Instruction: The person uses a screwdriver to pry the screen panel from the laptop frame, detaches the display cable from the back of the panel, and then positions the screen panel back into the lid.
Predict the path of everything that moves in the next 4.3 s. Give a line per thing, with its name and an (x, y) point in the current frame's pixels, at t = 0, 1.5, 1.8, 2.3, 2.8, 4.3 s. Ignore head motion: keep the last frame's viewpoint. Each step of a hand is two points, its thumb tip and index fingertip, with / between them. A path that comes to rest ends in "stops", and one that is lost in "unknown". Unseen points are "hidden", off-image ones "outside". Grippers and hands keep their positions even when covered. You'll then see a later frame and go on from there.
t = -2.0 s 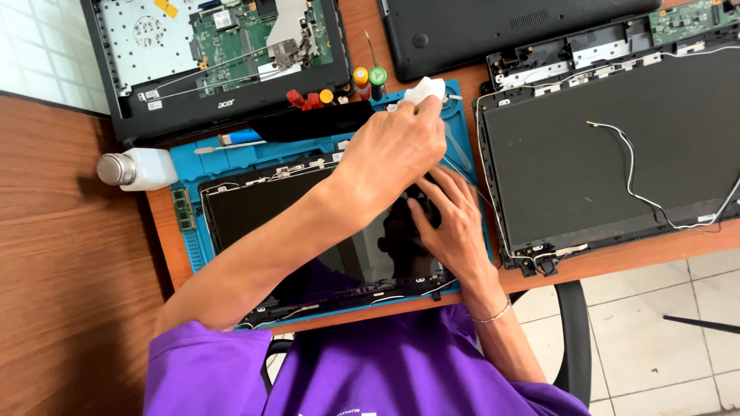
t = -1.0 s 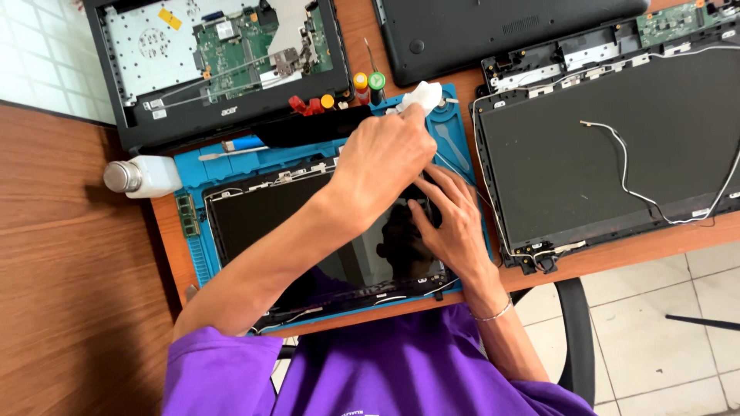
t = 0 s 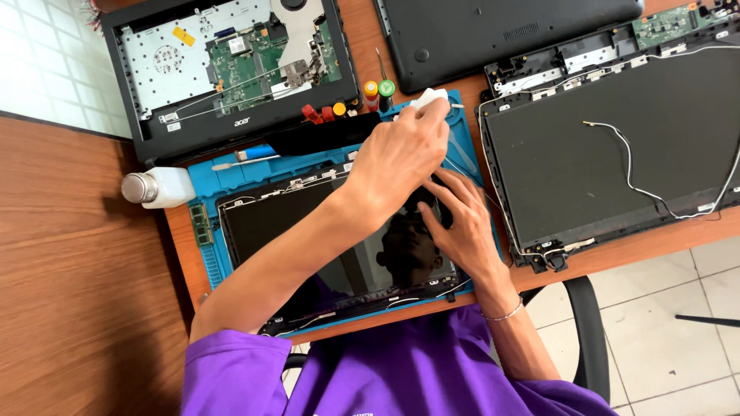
left hand: (421, 138)/(419, 131) (407, 142)/(405, 137) (409, 144)/(407, 140) (400, 140)/(396, 136) (395, 144)/(395, 137) (235, 205)/(237, 199)
right hand: (412, 197)/(414, 167) (410, 198)/(410, 165) (410, 198)/(411, 165) (410, 198)/(409, 165) (411, 198)/(410, 166) (381, 187)/(378, 153)

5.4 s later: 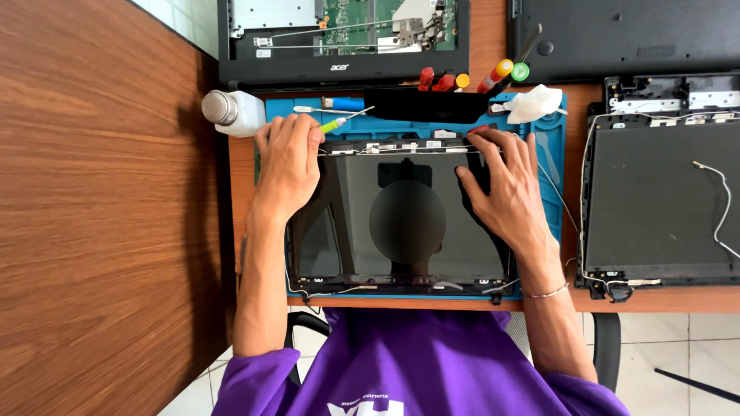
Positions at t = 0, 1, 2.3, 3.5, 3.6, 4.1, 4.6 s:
lime-green screwdriver: (333, 125) (330, 127) (327, 135) (319, 149) (318, 149) (318, 149) (301, 157)
LCD screen panel: (400, 217) (406, 216) (404, 231) (395, 233) stops
black laptop lid with antenna wires: (400, 217) (406, 216) (404, 231) (395, 231) stops
left hand: (316, 130)/(316, 137) (312, 129)/(319, 136) (309, 139)/(312, 151) (308, 155)/(305, 152) (307, 154)/(305, 152) (310, 155)/(307, 148) (292, 163)/(287, 158)
right hand: (461, 172)/(472, 136) (516, 195)/(533, 174) (522, 206)/(521, 187) (461, 187)/(468, 164) (436, 182)/(437, 156) (368, 165)/(360, 138) (380, 166)/(374, 135)

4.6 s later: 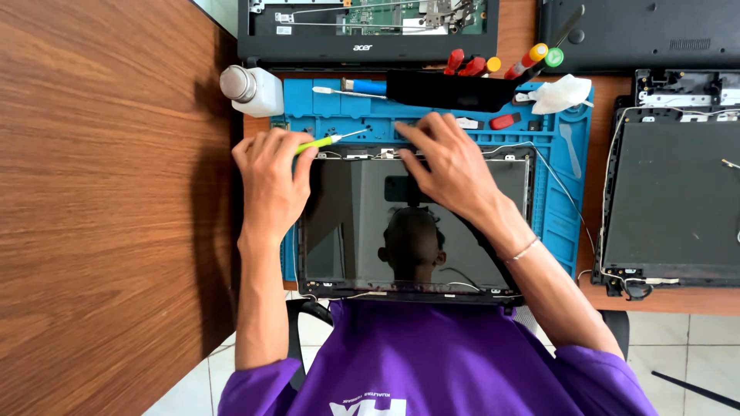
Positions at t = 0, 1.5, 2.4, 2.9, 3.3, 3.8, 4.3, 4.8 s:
lime-green screwdriver: (324, 142) (282, 187) (289, 163) (293, 187) (292, 204) (293, 218) (275, 227) (296, 226)
LCD screen panel: (413, 224) (420, 225) (422, 198) stops
black laptop lid with antenna wires: (413, 223) (420, 224) (422, 197) stops
left hand: (315, 147)/(310, 142) (272, 200)/(292, 209) (281, 172)/(300, 176) (284, 197)/(299, 200) (282, 214)/(297, 212) (281, 230)/(296, 231) (264, 239)/(289, 242) (285, 243)/(297, 250)
right hand: (403, 155)/(399, 123) (532, 217)/(548, 188) (546, 201)/(553, 165) (543, 225)/(553, 187) (545, 238)/(558, 200) (542, 240)/(566, 203) stops

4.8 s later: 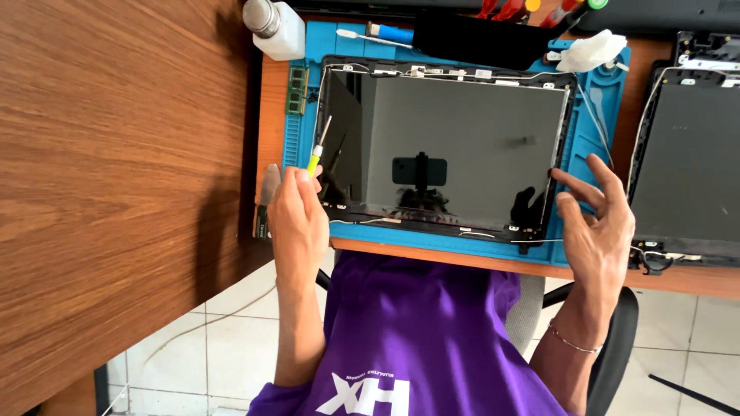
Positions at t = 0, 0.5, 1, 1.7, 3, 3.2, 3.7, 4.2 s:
lime-green screwdriver: (314, 161) (291, 160) (288, 146) (298, 148) (289, 148) (288, 150) (294, 138) (298, 129)
LCD screen panel: (441, 150) (441, 150) (437, 149) (439, 156) (444, 147) (445, 156) (452, 169) (453, 165)
left hand: (302, 174)/(313, 188) (280, 168)/(301, 185) (283, 157)/(302, 172) (331, 165)/(311, 175) (325, 162)/(304, 175) (322, 162)/(303, 178) (324, 148)/(310, 157) (323, 144)/(314, 146)
right hand: (566, 198)/(591, 159) (566, 198)/(589, 159) (565, 199)/(593, 158) (571, 207)/(600, 166) (561, 189)/(559, 170) (560, 193)/(558, 177) (571, 203)/(564, 185) (570, 202)/(564, 185)

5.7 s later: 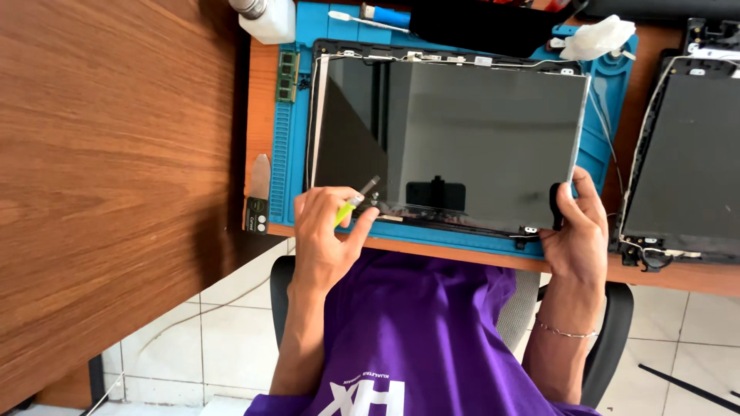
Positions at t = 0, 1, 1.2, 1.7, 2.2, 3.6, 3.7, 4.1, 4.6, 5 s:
lime-green screwdriver: (348, 209) (303, 139) (302, 136) (309, 145) stops
LCD screen panel: (446, 143) (451, 144) (452, 144) (458, 150) (492, 145) (497, 142) (498, 142) (488, 133) (275, 79) (295, 93)
left hand: (374, 209)/(358, 201) (305, 148)/(292, 162) (302, 146)/(291, 158) (359, 144)/(345, 124) (368, 139)/(354, 107) (599, 283)/(582, 159) (620, 292)/(594, 160) (601, 209)/(638, 156) (148, 171)/(181, 144) (139, 172)/(183, 138)
right hand: (566, 183)/(559, 168) (564, 185)/(560, 167) (565, 186)/(561, 171) (576, 193)/(571, 177) (642, 202)/(610, 189) (514, 184)/(488, 149) (512, 195)/(485, 156) (494, 188)/(469, 135) (408, 162)/(418, 92) (448, 176)/(478, 112)

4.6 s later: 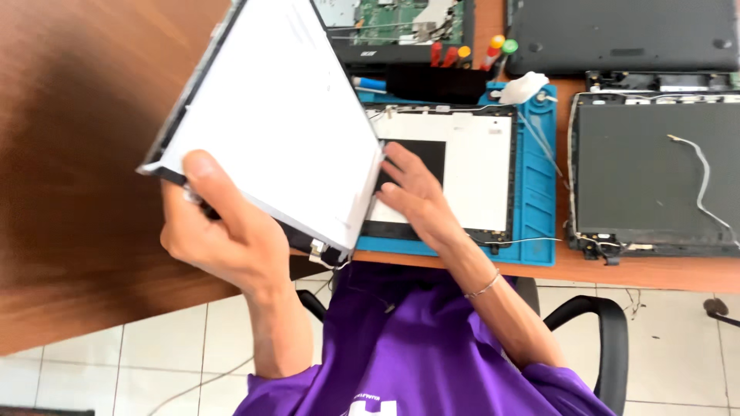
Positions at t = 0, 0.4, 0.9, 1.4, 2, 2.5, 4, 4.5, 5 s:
LCD screen panel: (275, 125) (290, 140) (353, 139) (377, 151) (410, 179) (418, 181) stops
left hand: (196, 161)/(214, 156) (181, 188)/(210, 171) (240, 195)/(254, 177) (267, 204)/(280, 199) (317, 213)/(307, 203) (317, 211)/(309, 208) (425, 265)/(415, 237) (434, 264)/(430, 251) (433, 260)/(433, 252)
right hand: (379, 186)/(386, 139) (417, 200)/(437, 152) (467, 175)/(487, 131) (478, 202)/(521, 144) (499, 239)/(520, 198) (502, 230)/(523, 199) (464, 259)/(474, 232) (450, 269)/(452, 250) (448, 264)/(450, 248)

